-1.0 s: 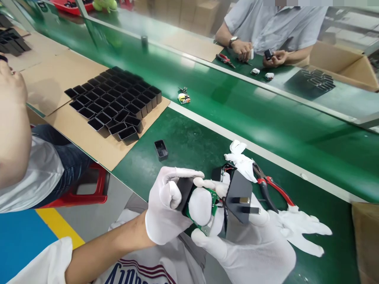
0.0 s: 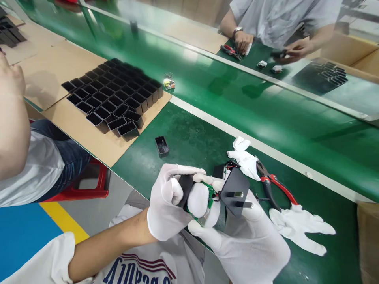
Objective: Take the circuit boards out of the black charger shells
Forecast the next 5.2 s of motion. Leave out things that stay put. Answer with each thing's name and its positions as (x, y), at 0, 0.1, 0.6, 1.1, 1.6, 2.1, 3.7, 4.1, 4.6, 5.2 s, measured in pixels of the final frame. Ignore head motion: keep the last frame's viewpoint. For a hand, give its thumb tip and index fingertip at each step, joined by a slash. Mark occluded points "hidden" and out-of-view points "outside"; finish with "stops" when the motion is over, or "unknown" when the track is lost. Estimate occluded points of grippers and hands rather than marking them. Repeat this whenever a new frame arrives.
black charger shell: (185, 189) (185, 189) (183, 189) (183, 189) (190, 190) (197, 191) (193, 195) (185, 217) (175, 205) (178, 208)
circuit board with black plug cap: hidden (199, 200) (198, 199) (196, 196) (192, 196) (208, 199) (210, 207) (228, 212) (209, 206) (214, 217)

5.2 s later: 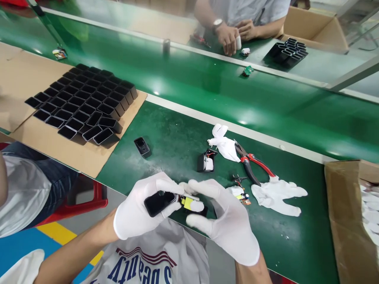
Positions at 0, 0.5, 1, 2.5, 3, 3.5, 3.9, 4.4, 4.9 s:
black charger shell: (159, 203) (158, 193) (160, 194) hidden hidden hidden (144, 201) (134, 201) (141, 206)
circuit board with black plug cap: (192, 204) (186, 187) (187, 188) (180, 191) (187, 197) (199, 207) (201, 193) (189, 185) (179, 202)
left hand: (177, 201)/(183, 194) (174, 190)/(176, 183) (178, 192)/(176, 184) unknown
right hand: (181, 214)/(187, 188) (185, 196)/(193, 175) (190, 190)/(190, 178) (194, 212)/(204, 187) (187, 207)/(194, 194) (195, 220)/(193, 181) (189, 197)/(195, 187) (178, 189)/(178, 180) (163, 206)/(183, 178)

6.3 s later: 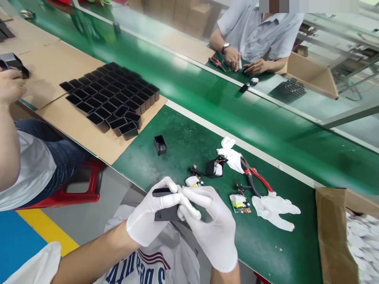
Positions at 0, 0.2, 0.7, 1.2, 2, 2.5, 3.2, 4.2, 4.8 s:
black charger shell: (166, 205) (162, 210) (169, 213) (167, 207) (121, 201) (132, 249) (162, 186) (172, 177) (172, 177)
dark charger shell: (213, 169) (213, 169) (213, 169) (213, 169) (213, 169) (213, 169) (213, 169) (215, 172) (235, 166)
red and black pliers: (251, 174) (251, 174) (251, 174) (251, 174) (251, 174) (251, 174) (251, 174) (273, 174) (296, 199)
left hand: (182, 196)/(173, 195) (181, 208)/(168, 205) (191, 234)/(185, 231) (181, 206)/(179, 200) (136, 192)/(130, 170) (141, 229)/(138, 224) (174, 185)/(176, 178) (214, 183)/(212, 164) (220, 172)/(233, 161)
right hand: (186, 201)/(182, 194) (192, 210)/(185, 203) (194, 203)/(191, 208) (186, 192)/(185, 200) (141, 179)/(139, 186) (153, 224)/(154, 229) (228, 210)/(223, 208) (275, 177)/(270, 182) (301, 200)/(286, 199)

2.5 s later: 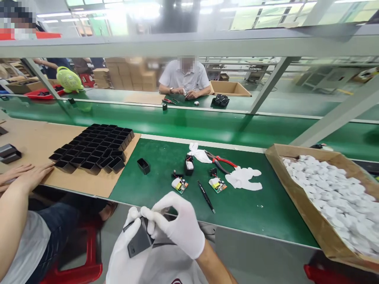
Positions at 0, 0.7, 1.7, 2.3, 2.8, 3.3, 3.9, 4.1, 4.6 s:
black charger shell: (138, 238) (150, 187) (158, 182) stops
dark charger shell: (188, 167) (188, 167) (191, 169) (202, 159) (201, 162) (184, 166) (186, 166) (187, 169) (165, 148)
circuit board with black plug cap: (189, 165) (189, 165) (193, 167) hidden hidden (192, 165) (193, 165) (193, 167) (207, 156)
red and black pliers: (217, 161) (217, 161) (228, 154) (236, 160) (242, 163) (220, 172) (215, 172) (216, 171) (234, 166)
left hand: (140, 216)/(139, 220) (158, 183)/(158, 178) (191, 176)/(186, 164) (193, 167)/(199, 156) (198, 163)/(203, 159) (183, 168)/(181, 161) (183, 167)/(183, 162) (189, 169)/(182, 163) (176, 159)/(168, 151)
right hand: (148, 210)/(149, 214) (203, 187)/(200, 187) (228, 155)/(229, 160) (234, 158)/(233, 163) (239, 163)/(245, 172) (220, 174)/(224, 180) (214, 171)/(220, 179) (216, 169)/(222, 179) (228, 166)/(232, 173)

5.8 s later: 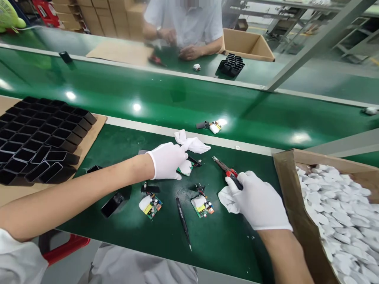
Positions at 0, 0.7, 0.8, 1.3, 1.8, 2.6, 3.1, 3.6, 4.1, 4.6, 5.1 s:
circuit board with black plug cap: (185, 167) (164, 222) (154, 229) (132, 264) (139, 270) (128, 243) (144, 245) (140, 245) (127, 239) (132, 230) (137, 245)
left hand: (180, 176)/(179, 162) (161, 211)/(146, 215) (153, 218)/(137, 223) (144, 267)/(137, 249) (141, 263)/(137, 253) (121, 258)/(137, 250) (141, 249)/(151, 238) (148, 241)/(148, 241) (141, 241)/(128, 248) (136, 241)/(140, 235) (141, 247)/(147, 236)
right hand: (231, 178)/(239, 188) (186, 214)/(178, 216) (179, 221)/(171, 223) (143, 274)/(145, 252) (152, 263)/(145, 252) (137, 250)/(141, 223) (137, 234)/(140, 234) (142, 229)/(143, 230) (131, 231)/(122, 220) (140, 233)/(136, 211) (159, 224)/(154, 213)

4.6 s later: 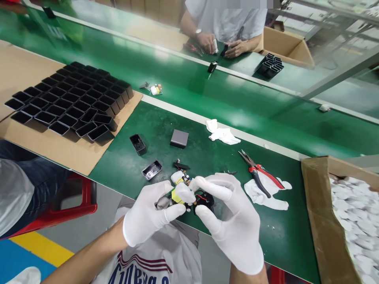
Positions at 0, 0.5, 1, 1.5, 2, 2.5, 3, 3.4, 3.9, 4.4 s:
circuit board with black plug cap: (184, 195) (190, 208) (197, 212) (191, 197) hidden hidden hidden hidden hidden hidden
left hand: (187, 205)/(184, 203) (189, 211)/(195, 204) (195, 214)/(194, 213) (188, 203)/(181, 194) (236, 233)/(237, 245) (230, 227)/(226, 235) (223, 217)/(229, 220) (226, 224)/(223, 228) (210, 211)/(218, 218) (219, 230)/(222, 237)
right hand: (202, 195)/(201, 176) (206, 196)/(207, 184) (217, 192)/(217, 186) (262, 217)/(261, 212) (246, 243)/(246, 230) (225, 245)/(221, 239) (243, 228)/(242, 208) unknown

